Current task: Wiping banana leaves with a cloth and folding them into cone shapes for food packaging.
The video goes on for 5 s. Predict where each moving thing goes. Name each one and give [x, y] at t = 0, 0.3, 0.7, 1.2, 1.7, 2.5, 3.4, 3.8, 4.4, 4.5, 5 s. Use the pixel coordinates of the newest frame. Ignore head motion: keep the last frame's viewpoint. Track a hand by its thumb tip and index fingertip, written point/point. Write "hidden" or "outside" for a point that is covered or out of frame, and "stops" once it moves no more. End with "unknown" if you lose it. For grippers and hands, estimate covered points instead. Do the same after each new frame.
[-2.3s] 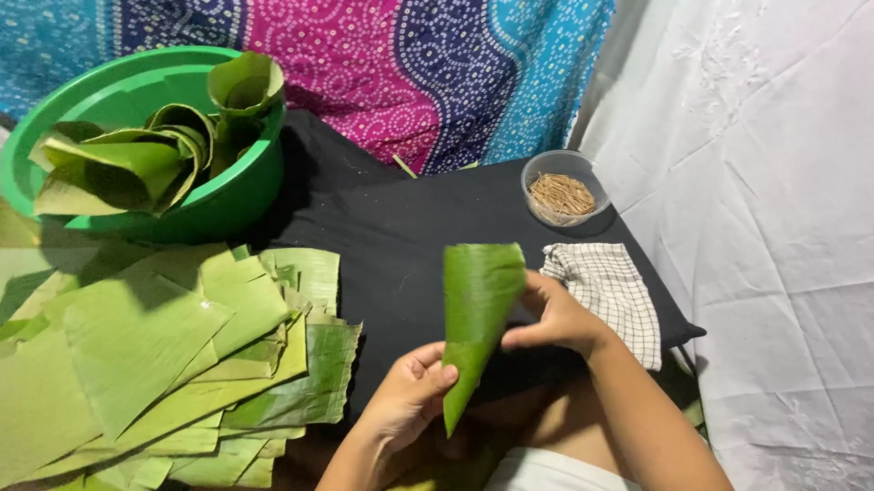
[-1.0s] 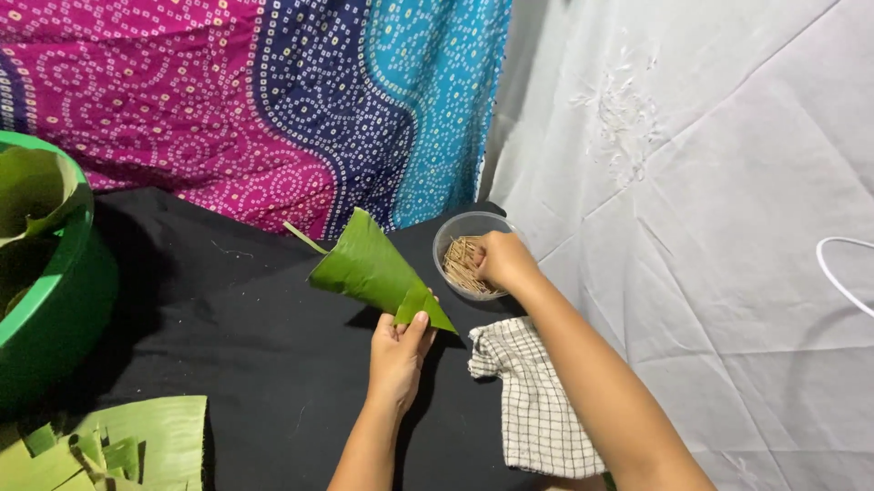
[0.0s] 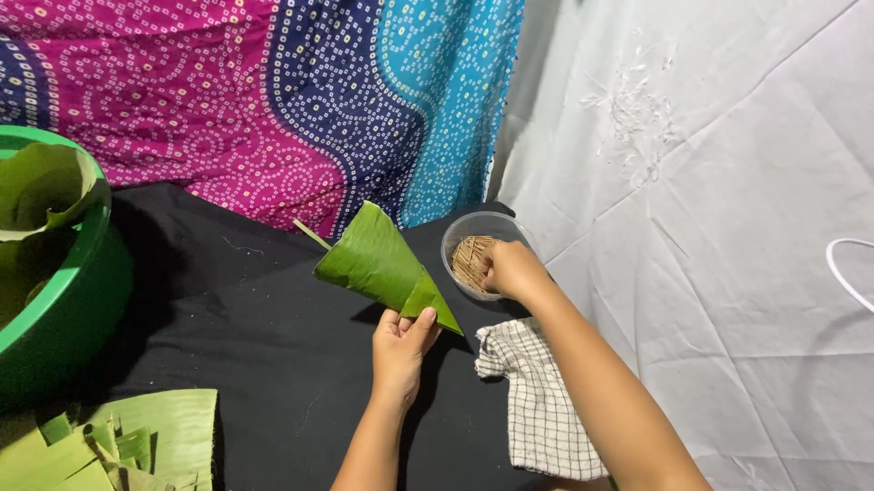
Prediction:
rolled banana leaf cone: [384, 267] [383, 269] [380, 268] [369, 269] [408, 272] [452, 293] [465, 330] [451, 290] [458, 322] [446, 287] [388, 265]
wooden toothpick: hidden hidden [452, 276] [425, 297] hidden hidden hidden hidden hidden hidden hidden
left hand: [427, 314]/[425, 305] [426, 314]/[420, 304] [424, 315]/[406, 290] [414, 316]/[403, 298] [411, 324]/[413, 288] [412, 318]/[425, 295] [416, 332]/[445, 356] [403, 322]/[418, 302] [409, 330]/[435, 314] [399, 317]/[418, 301] [386, 306]/[380, 282]
right hand: [492, 283]/[487, 275] [488, 276]/[485, 269] [453, 276]/[456, 255] [431, 302]/[434, 298] [484, 266]/[480, 260] [481, 293]/[467, 284] [487, 357]/[476, 310] [515, 308]/[485, 296] [489, 352]/[496, 339] [489, 308]/[495, 294] [461, 281]/[445, 273]

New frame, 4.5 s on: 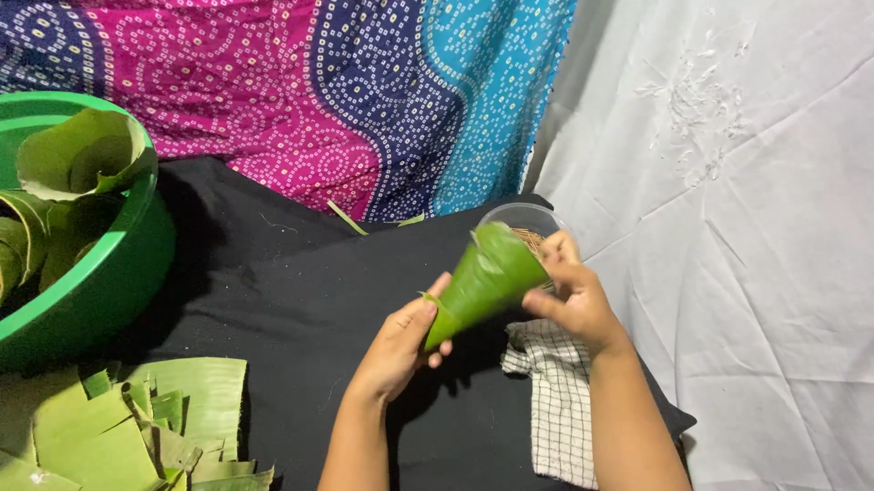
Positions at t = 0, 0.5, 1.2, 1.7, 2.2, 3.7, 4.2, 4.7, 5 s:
rolled banana leaf cone: [482, 280] [423, 254] [432, 257] [432, 257] [442, 258] [431, 259] [447, 263] stops
wooden toothpick: hidden hidden [462, 299] [463, 291] [470, 287] [516, 257] hidden hidden hidden
left hand: [433, 306]/[451, 292] [419, 294]/[414, 271] [430, 298]/[433, 280] [440, 303]/[440, 290] [442, 305]/[447, 298] [428, 297]/[440, 293] [448, 303]/[458, 290] stops
right hand: [526, 303]/[533, 290] [497, 274]/[481, 265] [476, 302]/[477, 291] [474, 301]/[481, 295] [479, 298]/[484, 293] [526, 259]/[533, 253] [508, 279]/[514, 295] [519, 273]/[519, 268] [530, 266]/[525, 244]

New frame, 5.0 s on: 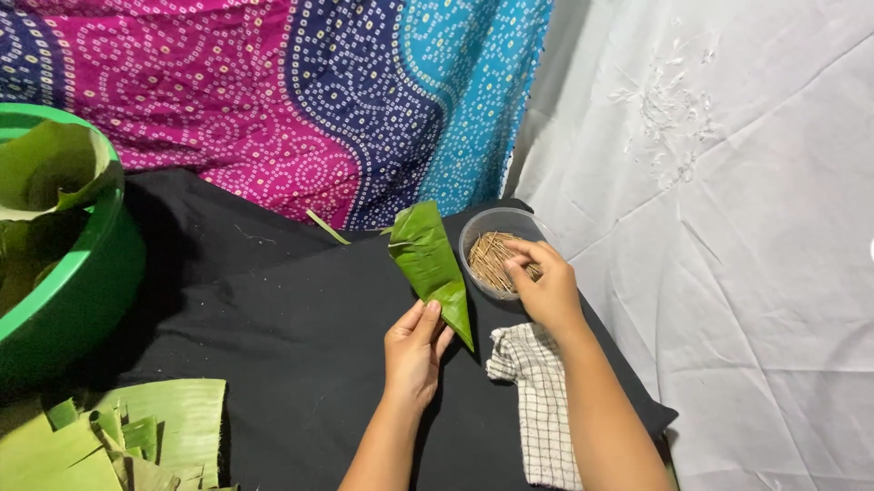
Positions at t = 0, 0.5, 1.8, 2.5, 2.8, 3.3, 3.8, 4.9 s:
rolled banana leaf cone: [430, 265] [424, 263] [429, 262] [420, 286] [421, 298] [421, 305] [408, 303] [410, 306]
wooden toothpick: [508, 259] [452, 292] [462, 286] [457, 299] stops
left hand: [431, 307]/[440, 297] [432, 299]/[427, 287] [435, 302]/[439, 307] [447, 319]/[381, 266] [444, 325]/[412, 294] [447, 326]/[402, 294] [435, 320]/[359, 299] [447, 316]/[426, 315]
right hand: [511, 267]/[505, 245] [458, 295]/[458, 291] [469, 286]/[471, 282] [466, 301]/[468, 295] [464, 306]/[464, 300] [459, 304]/[459, 299] [456, 303]/[455, 306] [460, 296]/[460, 298]

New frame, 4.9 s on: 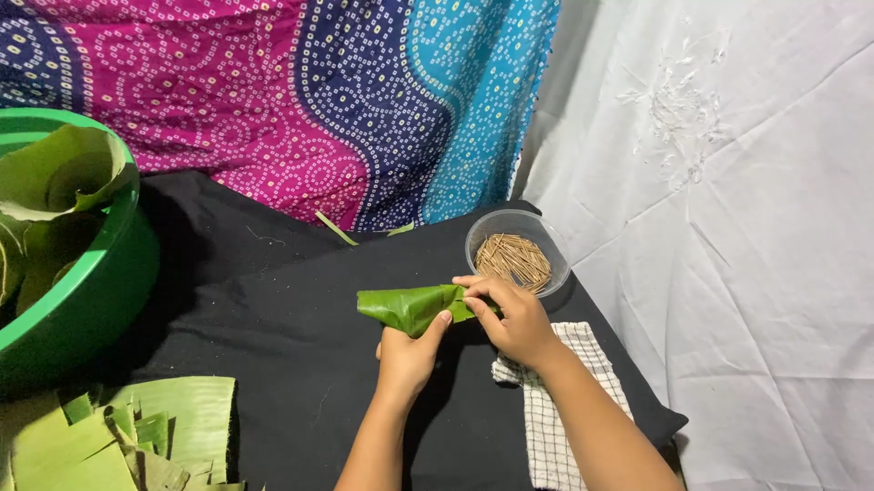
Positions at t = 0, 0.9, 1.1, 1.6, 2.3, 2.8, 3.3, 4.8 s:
rolled banana leaf cone: [418, 306] [426, 306] [426, 307] [431, 308] [427, 310] [420, 303] [364, 293] [252, 450]
left hand: [454, 316]/[434, 315] [455, 321]/[443, 315] [450, 326]/[443, 315] [453, 328]/[442, 318] [450, 328]/[450, 325] [447, 317]/[431, 306] [303, 343]/[288, 316] [213, 451]/[264, 395]
right hand: [468, 297]/[468, 298] [467, 302]/[467, 303] [467, 304]/[467, 305] [470, 309]/[470, 310] [468, 320]/[469, 319] [463, 326]/[460, 275] [456, 307]/[445, 286] [346, 453]/[305, 444]

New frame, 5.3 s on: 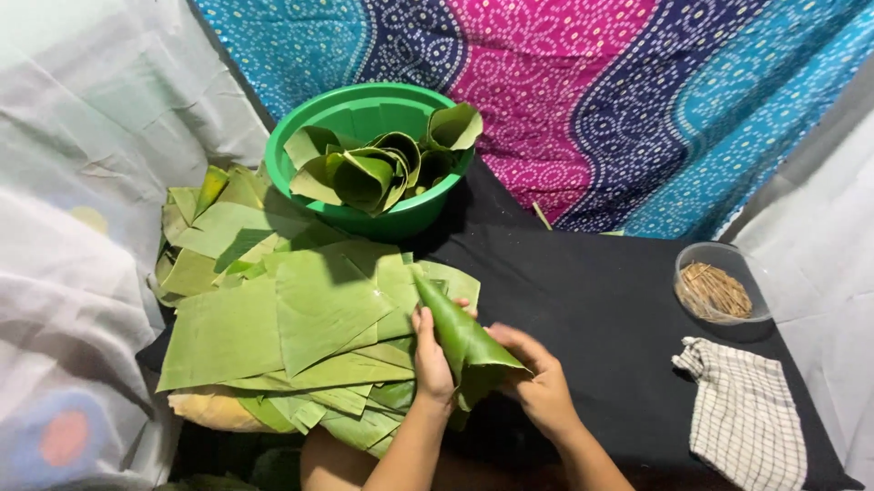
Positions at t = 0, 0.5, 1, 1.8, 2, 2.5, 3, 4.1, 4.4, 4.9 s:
rolled banana leaf cone: [464, 341] [465, 351] [466, 341] [459, 169] [438, 156] [430, 157] stops
long rectangular banana leaf: [249, 331] [249, 331] [249, 331] [249, 331] [249, 331] [249, 331] [249, 331] [249, 331] [249, 331] [278, 311]
squarish banana leaf piece: [325, 306] [325, 306] [325, 306] [325, 306] [325, 306] [325, 306] [318, 279] [340, 287] [286, 282] [311, 275]
left hand: [424, 312]/[440, 295] [427, 312]/[452, 292] [436, 308]/[442, 305] [446, 170]/[438, 158] [433, 172]/[410, 152] [404, 331]/[391, 273] [310, 333]/[317, 303] [365, 340]/[344, 298] [284, 316]/[277, 309] [335, 321]/[331, 330]
right hand: [500, 380]/[494, 333] [497, 373]/[479, 340] [491, 367]/[485, 320] [469, 154]/[464, 144] [455, 144]/[463, 143] [451, 273]/[450, 249] [417, 263]/[410, 241] [411, 313]/[416, 273] [423, 296]/[414, 275] [383, 309]/[375, 304]

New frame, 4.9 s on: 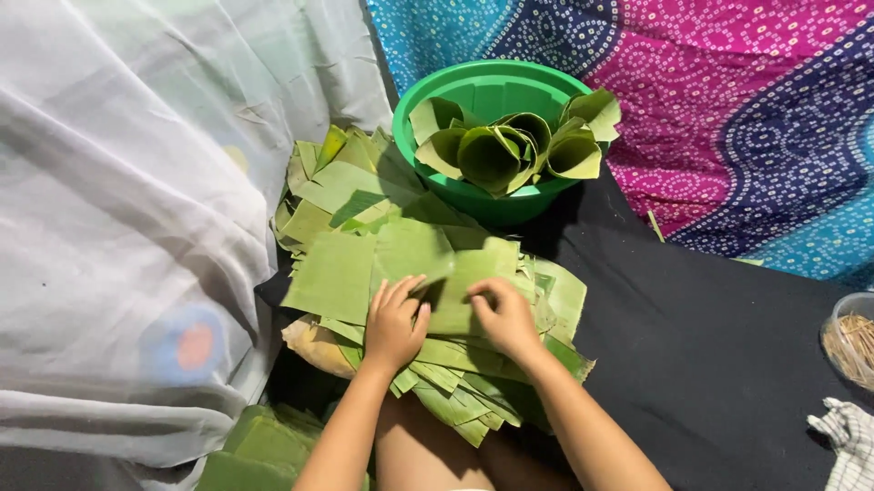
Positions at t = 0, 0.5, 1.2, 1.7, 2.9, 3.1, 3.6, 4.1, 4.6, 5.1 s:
long rectangular banana leaf: [389, 284] [495, 302] [696, 369] [718, 405] [682, 396] [685, 399] [706, 404] [713, 406] [759, 410] [760, 415]
squarish banana leaf piece: [410, 255] [381, 249] [352, 272] stops
white checkered cloth: [849, 445] [849, 445] [849, 445] outside [769, 405] [815, 423] [672, 395] outside outside outside
left hand: [428, 304]/[421, 312] [434, 304]/[412, 291] [539, 359]/[533, 344] [564, 422]/[560, 369] [545, 402]/[545, 366] [545, 404]/[543, 367] [542, 405]/[539, 368] [549, 436]/[553, 390] [553, 370]/[568, 363] [557, 395]/[559, 373]
right hand: [475, 303]/[468, 296] [582, 344]/[568, 295] [787, 436]/[779, 391] outside/[871, 488] [711, 401]/[725, 366] [772, 405]/[773, 384] [603, 388]/[619, 352] outside/[855, 443] [804, 482]/[784, 456] [806, 417]/[827, 381]

